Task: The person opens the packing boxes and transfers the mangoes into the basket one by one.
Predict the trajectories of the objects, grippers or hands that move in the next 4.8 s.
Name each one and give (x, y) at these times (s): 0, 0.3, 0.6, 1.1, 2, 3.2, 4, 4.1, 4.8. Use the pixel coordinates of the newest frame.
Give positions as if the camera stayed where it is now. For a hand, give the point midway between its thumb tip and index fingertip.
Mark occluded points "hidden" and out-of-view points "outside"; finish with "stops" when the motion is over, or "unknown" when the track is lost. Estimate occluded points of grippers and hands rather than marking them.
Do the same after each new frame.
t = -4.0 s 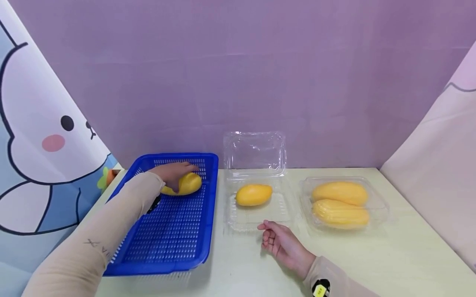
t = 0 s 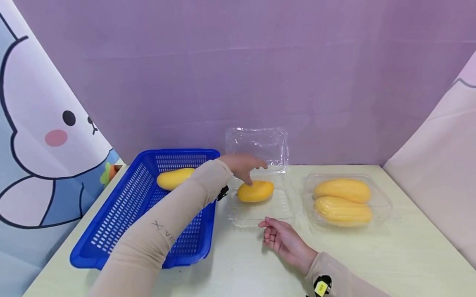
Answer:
left hand: (259, 178) (261, 179) (261, 182) (259, 184) (261, 187) (260, 195) stops

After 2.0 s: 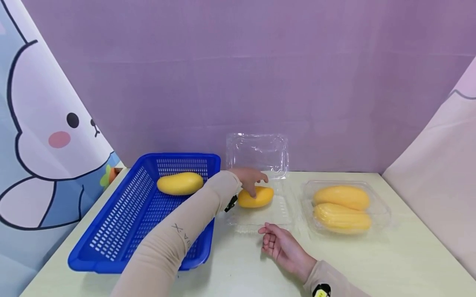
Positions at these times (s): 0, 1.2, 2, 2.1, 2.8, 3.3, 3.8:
small orange-yellow mango: (256, 197) (258, 199) (258, 201) (258, 200) (260, 200) (262, 191) (257, 183)
left hand: (261, 191) (261, 199) (262, 201) (262, 201) (263, 199) (265, 192) (260, 184)

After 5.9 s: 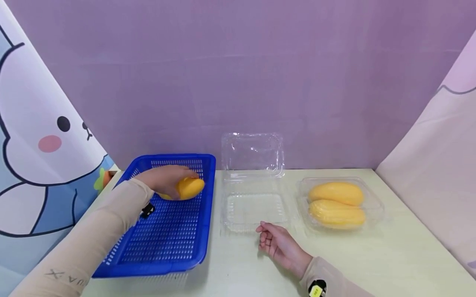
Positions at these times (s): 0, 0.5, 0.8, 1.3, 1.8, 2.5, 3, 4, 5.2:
small orange-yellow mango: (184, 188) (178, 194) (176, 197) (173, 202) (170, 203) (169, 205) stops
left hand: (188, 190) (181, 194) (178, 197) (177, 203) (173, 204) (171, 207) (171, 208) (169, 207) (171, 193)

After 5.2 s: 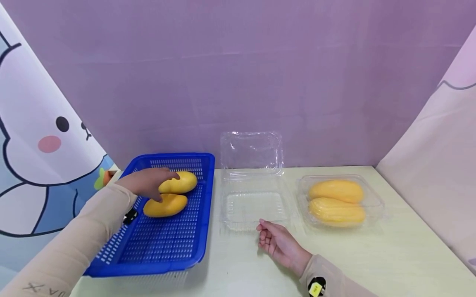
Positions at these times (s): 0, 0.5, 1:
left hand: (170, 192) (183, 182) (190, 173)
right hand: (258, 225) (263, 228) (281, 237)

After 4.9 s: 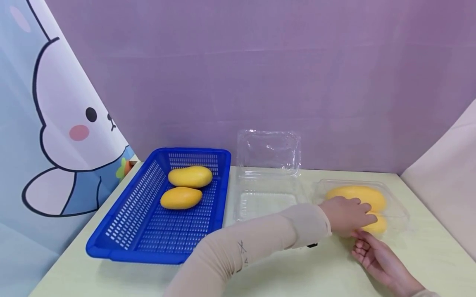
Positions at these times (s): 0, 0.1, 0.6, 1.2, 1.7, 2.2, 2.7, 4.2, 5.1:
clear plastic clamshell box: (361, 208) (361, 208) (361, 208) (361, 208) (361, 207) (362, 206) (361, 203) (360, 195) (357, 190)
left hand: (366, 231) (366, 229) (364, 228) (364, 227) (366, 216) (358, 201) (354, 189) (335, 155) (322, 152)

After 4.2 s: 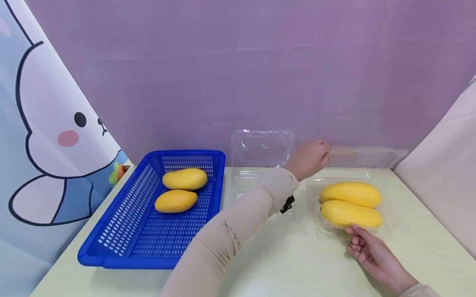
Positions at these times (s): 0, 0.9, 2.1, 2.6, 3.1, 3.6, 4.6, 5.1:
clear plastic clamshell box: (356, 191) (352, 187) (349, 184) stops
left hand: (329, 152) (316, 149) (310, 156) (314, 157) (337, 170) (347, 201) (345, 216) (347, 215)

